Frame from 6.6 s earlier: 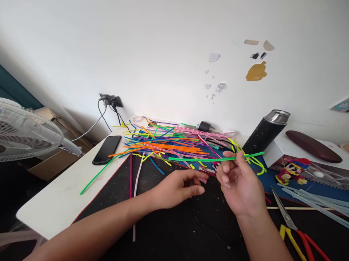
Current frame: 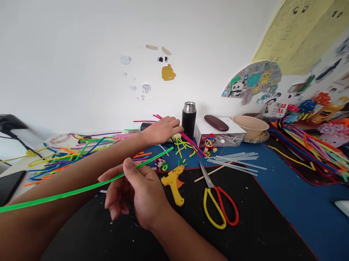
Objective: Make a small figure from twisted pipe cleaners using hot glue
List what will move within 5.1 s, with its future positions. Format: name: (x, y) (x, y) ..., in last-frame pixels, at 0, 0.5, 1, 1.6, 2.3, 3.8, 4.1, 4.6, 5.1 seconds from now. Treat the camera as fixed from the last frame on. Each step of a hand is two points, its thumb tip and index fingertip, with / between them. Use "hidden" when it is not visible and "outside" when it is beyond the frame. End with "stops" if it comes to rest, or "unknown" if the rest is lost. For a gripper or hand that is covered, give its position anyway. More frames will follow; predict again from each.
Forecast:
green pipe cleaner: (101, 183) (102, 183) (103, 182) (125, 163) (133, 158) (130, 162) stops
bunch of magenta pipe cleaners: (184, 136) (191, 143) (192, 152) (178, 152) stops
bunch of orange and mixed-color pipe cleaners: (76, 154) (76, 154) (76, 154) (88, 157) (105, 150) (81, 147) (83, 150) (82, 161) (82, 161)
left hand: (176, 131)/(180, 131) (180, 141)/(183, 141) (182, 147)/(187, 146) (86, 159)/(93, 145) (105, 156)/(113, 150) (95, 141)/(89, 148) (95, 143)/(93, 147) (97, 145)/(105, 146) (101, 186)/(126, 172)
right hand: (128, 155)/(93, 182) (121, 158)/(99, 181) (119, 162)/(105, 180) (140, 145)/(134, 157) (147, 142)/(142, 153) (143, 146)/(137, 158) (143, 146)/(136, 158) (140, 147)/(135, 160) (139, 148)/(134, 160)

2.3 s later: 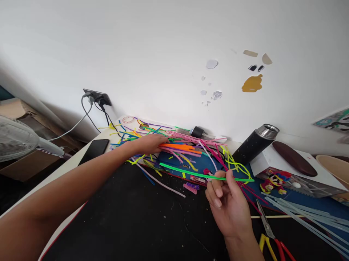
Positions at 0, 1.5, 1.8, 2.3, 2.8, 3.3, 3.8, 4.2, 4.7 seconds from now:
green pipe cleaner: (207, 177) (200, 178) (199, 178) (198, 179) (200, 180) (194, 182) (187, 179) (185, 184) (183, 183)
bunch of orange and mixed-color pipe cleaners: (166, 147) (157, 143) (156, 145) (154, 154) stops
left hand: (163, 150)/(168, 146) (164, 138)/(157, 141) (162, 140)/(158, 141) (165, 143)/(166, 143) (185, 198)/(195, 185) (184, 183)/(186, 198) (176, 172)/(179, 176) (178, 179)/(181, 182) (173, 175)/(175, 174)
right hand: (228, 169)/(216, 175) (219, 169)/(205, 175) (218, 168)/(204, 174) (216, 169)/(203, 175) (219, 172)/(204, 176) (208, 174)/(193, 179) (203, 172)/(189, 177) (195, 176)/(184, 179) (194, 176)/(181, 180)

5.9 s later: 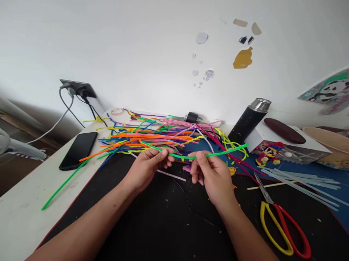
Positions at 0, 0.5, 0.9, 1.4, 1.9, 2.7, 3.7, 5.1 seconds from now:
green pipe cleaner: (191, 157) (190, 157) (180, 167) (178, 165) (172, 174) (168, 157) (166, 154) (167, 155)
left hand: (169, 150)/(171, 157) (168, 150)/(170, 156) (166, 147)/(171, 151) (181, 165)/(181, 172) (176, 164)/(178, 163) (162, 145)/(162, 146) stops
right hand: (195, 151)/(189, 158) (202, 149)/(193, 156) (187, 156)/(182, 169) (173, 169)/(176, 186) (168, 180)/(171, 196) (177, 162)/(176, 179) (172, 170)/(179, 176) (176, 166)/(181, 181)

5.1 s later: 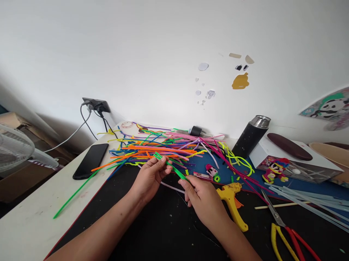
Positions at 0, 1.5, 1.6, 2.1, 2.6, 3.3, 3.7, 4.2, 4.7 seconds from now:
green pipe cleaner: (172, 167) (172, 169) (172, 169) (170, 168) (170, 169) (170, 168) (169, 158) (185, 169) (191, 172)
left hand: (168, 157)/(167, 159) (169, 157)/(167, 159) (169, 158)/(167, 159) (167, 158)/(170, 160) (162, 156)/(164, 159) (163, 155)/(163, 160) (159, 151)/(158, 153) (173, 164)/(174, 163) (180, 170)/(179, 170)
right hand: (181, 179)/(186, 195) (182, 180)/(178, 191) (182, 180)/(177, 193) (182, 179)/(178, 195) (183, 179)/(181, 197) (184, 178)/(181, 194) (186, 174)/(178, 182) (183, 175)/(178, 177) (190, 169)/(189, 180)

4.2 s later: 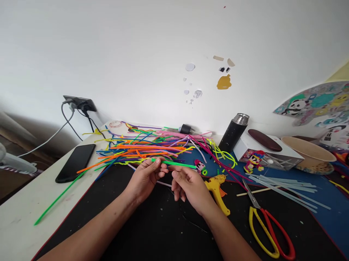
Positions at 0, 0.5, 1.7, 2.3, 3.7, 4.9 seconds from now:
green pipe cleaner: (174, 164) (179, 166) (181, 166) (180, 167) (176, 171) (172, 173)
left hand: (162, 160)/(164, 160) (169, 166)/(169, 166) (169, 166)/(167, 167) (170, 166)/(169, 173) (162, 177)/(165, 182) (164, 181)/(165, 189)
right hand: (172, 170)/(168, 173) (179, 164)/(178, 175) (179, 164)/(178, 180) (178, 165)/(178, 179) (172, 174)/(175, 188) (170, 178)/(169, 190)

